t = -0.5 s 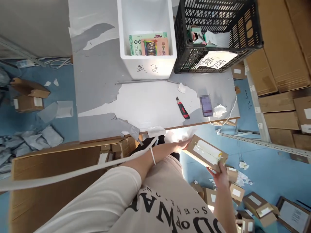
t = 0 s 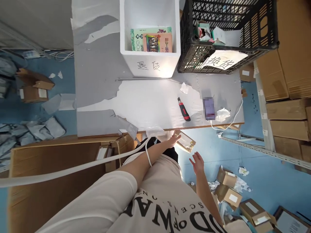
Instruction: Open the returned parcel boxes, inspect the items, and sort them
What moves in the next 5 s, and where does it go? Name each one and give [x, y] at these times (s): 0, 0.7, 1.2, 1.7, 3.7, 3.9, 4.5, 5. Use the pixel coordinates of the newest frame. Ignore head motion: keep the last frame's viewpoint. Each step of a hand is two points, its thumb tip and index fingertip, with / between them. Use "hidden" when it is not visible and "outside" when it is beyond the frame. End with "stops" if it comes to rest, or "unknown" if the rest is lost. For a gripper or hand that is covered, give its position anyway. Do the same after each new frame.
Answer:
taped cardboard parcel with white label: [102, 154] [102, 154] [102, 154] [102, 154] [103, 159] [102, 161] [105, 165] [87, 182]
right hand: [194, 155]/[196, 153] [157, 114]/[157, 113] [107, 143]/[111, 140] [86, 165]/[92, 160] [107, 155]/[105, 151] [104, 158]/[104, 154] [107, 159]/[108, 156] [90, 175]/[93, 169]

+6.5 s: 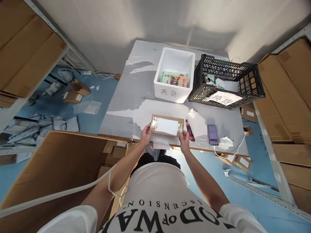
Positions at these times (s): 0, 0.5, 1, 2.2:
left hand: [151, 129]/[151, 123] [154, 133]/[150, 124] [154, 133]/[153, 127] [150, 135]/[151, 130]

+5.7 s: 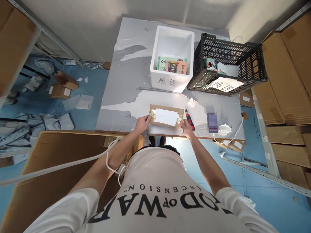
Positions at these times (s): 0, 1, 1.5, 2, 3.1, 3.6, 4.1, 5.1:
red and black utility knife: [190, 120] [189, 118] [178, 107] [161, 115] [197, 122] [188, 128] [190, 132] [187, 117]
left hand: [151, 117]/[150, 121] [156, 125]/[153, 116] [162, 132]/[165, 124] [163, 133]/[165, 124] [162, 131]/[165, 124] [168, 128]/[166, 111] [167, 129]/[166, 112] [153, 113]/[152, 111]

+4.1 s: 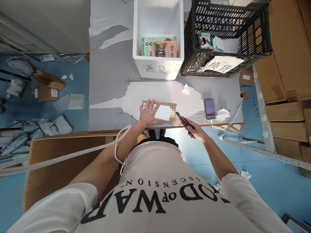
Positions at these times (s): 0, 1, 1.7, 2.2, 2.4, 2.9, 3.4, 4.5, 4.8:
taped cardboard parcel with white label: [159, 111] [161, 107] [159, 105] [157, 104] [157, 104] [160, 101] [157, 105] stops
red and black utility knife: [185, 124] [182, 108] [167, 91] [178, 111] [173, 119] [182, 100] [181, 109] [183, 123] [194, 114]
left hand: [162, 122]/[159, 104] [144, 107]/[144, 105] [154, 124]/[153, 122] [145, 107]/[144, 102] [146, 89]/[146, 86] [143, 103]/[141, 102] [152, 114]/[147, 98] [157, 115]/[153, 97] [159, 115]/[153, 96]
right hand: [187, 126]/[184, 118] [182, 106]/[182, 107] [167, 92]/[168, 91] [178, 112]/[178, 111] [175, 120]/[174, 119] [182, 100]/[181, 102] [181, 109]/[182, 104] [184, 125]/[181, 117] [193, 119]/[195, 111]

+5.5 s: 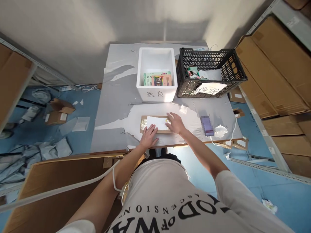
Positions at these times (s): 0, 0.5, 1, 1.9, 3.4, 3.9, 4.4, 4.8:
crumpled white packing paper: hidden hidden hidden [158, 123] [160, 123] [158, 123] [123, 125] [117, 135]
left hand: [158, 138]/[158, 129] [159, 138]/[159, 128] [151, 136]/[149, 120] [157, 129]/[155, 128] [162, 118]/[155, 119] [155, 119]/[153, 120] [114, 125]/[117, 126] [116, 134]/[119, 134]
right hand: [168, 123]/[168, 114] [164, 118]/[162, 116] [161, 127]/[156, 122] [157, 126]/[157, 121] [164, 124]/[161, 121] [165, 124]/[163, 122] [135, 118]/[136, 113] [127, 137]/[125, 126]

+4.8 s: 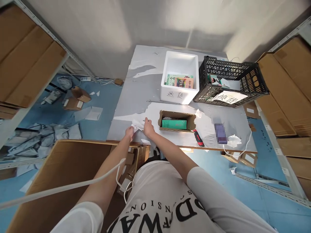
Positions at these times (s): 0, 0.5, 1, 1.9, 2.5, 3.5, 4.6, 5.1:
taped cardboard parcel with white label: [177, 122] [177, 120] [177, 123] [177, 120] [174, 106] stops
crumpled white packing paper: [138, 126] [146, 128] stops
green and white product box: [174, 124] [174, 124] [172, 124] [175, 121] [191, 129] [184, 131] stops
left hand: [135, 126]/[136, 127] [165, 129]/[166, 122] [171, 132]/[172, 132] [171, 130]/[171, 129] [169, 115]/[172, 111] [180, 140]/[177, 121] [183, 139]/[183, 128] [185, 136]/[183, 125]
right hand: [145, 130]/[145, 120] [188, 125]/[184, 120] [182, 128]/[178, 121] [177, 124]/[180, 118] [197, 132]/[200, 125] [183, 139]/[181, 127] [186, 134]/[182, 128] [188, 136]/[182, 135]

